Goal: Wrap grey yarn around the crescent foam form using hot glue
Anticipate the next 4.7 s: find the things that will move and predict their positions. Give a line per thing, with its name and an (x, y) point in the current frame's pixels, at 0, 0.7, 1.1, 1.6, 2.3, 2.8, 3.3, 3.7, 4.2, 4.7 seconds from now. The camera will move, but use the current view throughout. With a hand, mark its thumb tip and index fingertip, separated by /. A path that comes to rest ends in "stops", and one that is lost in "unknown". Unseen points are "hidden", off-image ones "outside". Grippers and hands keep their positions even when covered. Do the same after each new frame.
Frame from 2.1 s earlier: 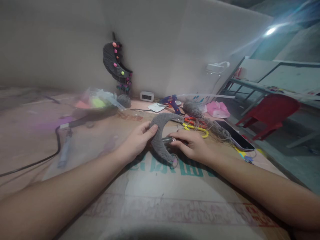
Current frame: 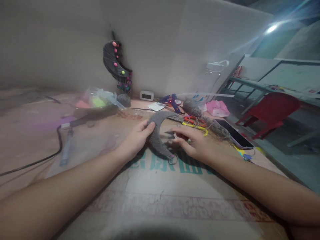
grey yarn-wrapped crescent form: (155, 135) (143, 118) (145, 96) (135, 81) (129, 70) (143, 86) (158, 101) (154, 110) (155, 119) (153, 114)
small metal thread snips: (171, 136) hidden hidden hidden hidden hidden hidden hidden (164, 115) (163, 116)
left hand: (158, 123)/(158, 126) (150, 116)/(149, 121) (157, 118)/(161, 114) (150, 96)/(144, 113) (149, 86)/(145, 102) (157, 101)/(157, 109) (159, 114)/(158, 122) (155, 123)/(150, 125) (152, 123)/(148, 124) (156, 127)/(154, 130)
right hand: (174, 137)/(169, 131) (162, 113)/(158, 124) (164, 113)/(168, 123) (167, 97)/(166, 105) (156, 136)/(154, 137) (167, 116)/(156, 129) (159, 119)/(166, 124) (170, 115)/(173, 123) (167, 118)/(168, 121) (163, 123)/(165, 124)

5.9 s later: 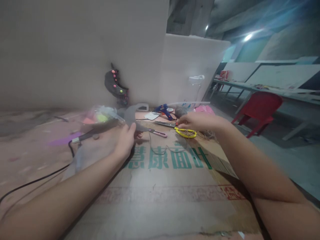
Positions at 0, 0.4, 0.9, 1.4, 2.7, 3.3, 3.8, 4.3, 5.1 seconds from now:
grey yarn-wrapped crescent form: (130, 117) (134, 118) (134, 118) (136, 120) (138, 122) (138, 122) (138, 121) (136, 121) (136, 119)
blue hot glue gun: (162, 109) (162, 109) (163, 105) (160, 112) (163, 134) (164, 135) (166, 135) (174, 120) (162, 109)
left hand: (137, 123)/(138, 127) (145, 127)/(142, 127) stops
right hand: (178, 127)/(178, 128) (170, 115)/(170, 108) (166, 115)/(168, 110) (170, 121)/(168, 121) (172, 141)/(175, 143) (172, 141)/(177, 143) (171, 140)/(175, 143) (177, 126)/(179, 133) (163, 113)/(165, 115)

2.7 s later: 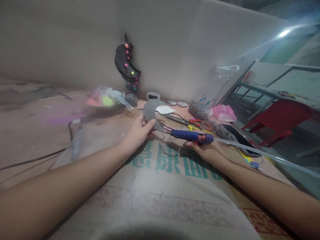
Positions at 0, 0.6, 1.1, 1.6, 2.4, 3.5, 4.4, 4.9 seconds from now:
grey yarn-wrapped crescent form: (149, 112) (149, 113) (149, 112) (147, 111) (147, 109) (148, 110) (160, 126) (161, 125)
blue hot glue gun: (192, 136) (192, 137) (192, 136) (203, 119) (177, 102) (181, 103) stops
left hand: (157, 121)/(153, 121) (156, 120)/(154, 121) (157, 121)/(153, 122) (157, 119)/(152, 121) (157, 118)/(153, 120) (160, 120)/(155, 119) (168, 144)/(164, 132) (170, 144)/(164, 134)
right hand: (186, 142)/(189, 144) (186, 141)/(190, 144) (185, 141)/(188, 144) (196, 124)/(194, 133) (176, 107)/(177, 109) (169, 133)/(166, 127) (172, 138)/(173, 140) (174, 137)/(174, 139)

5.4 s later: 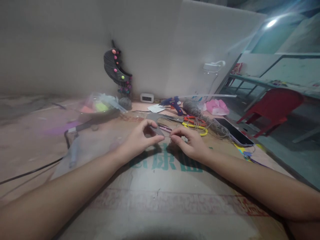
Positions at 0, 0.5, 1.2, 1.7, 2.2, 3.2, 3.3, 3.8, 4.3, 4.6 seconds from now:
grey yarn-wrapped crescent form: (153, 122) (154, 121) (154, 124) (151, 118) (146, 115) (147, 117) (148, 118) (147, 117) stops
left hand: (164, 137)/(155, 129) (164, 138)/(157, 131) (157, 126)/(153, 129) (158, 126)/(148, 112) (161, 132)/(160, 130) (162, 133)/(158, 136) (162, 134)/(158, 136) (161, 132)/(159, 134) stops
right hand: (172, 136)/(171, 139) (171, 135)/(171, 137) (170, 133)/(168, 130) (166, 138)/(164, 138) (168, 134)/(168, 137) (167, 136)/(167, 137) (168, 136)/(168, 137) (173, 130)/(170, 129) (164, 139)/(163, 138) (164, 138)/(165, 139)

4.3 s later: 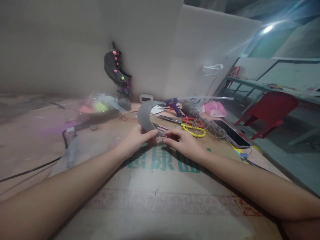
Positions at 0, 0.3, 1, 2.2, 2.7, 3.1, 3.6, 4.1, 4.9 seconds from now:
right hand: (163, 140)/(162, 138) (163, 139)/(163, 140) (165, 138)/(165, 139) (167, 133)/(169, 135) (168, 133)/(168, 133) (168, 130)/(167, 139) (164, 137)/(164, 137) (177, 122)/(178, 130) (166, 134)/(164, 136)

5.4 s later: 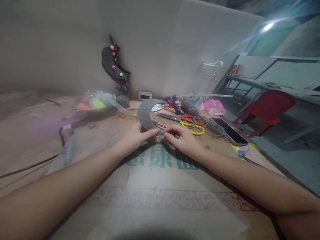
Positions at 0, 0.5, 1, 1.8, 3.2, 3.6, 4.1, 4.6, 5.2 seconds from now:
small metal thread snips: hidden hidden hidden (178, 116) (181, 152) (177, 136) (170, 140) stops
left hand: (159, 131)/(158, 132) (158, 129)/(157, 130) (156, 127)/(155, 128) (157, 128)/(157, 132) (158, 129)/(156, 132) (158, 130)/(157, 134) (159, 134)/(158, 137) stops
right hand: (165, 134)/(164, 136) (171, 124)/(173, 131) (169, 125)/(171, 127) (178, 117)/(172, 116) (184, 147)/(169, 140) (179, 137)/(171, 130) (174, 140)/(168, 137) stops

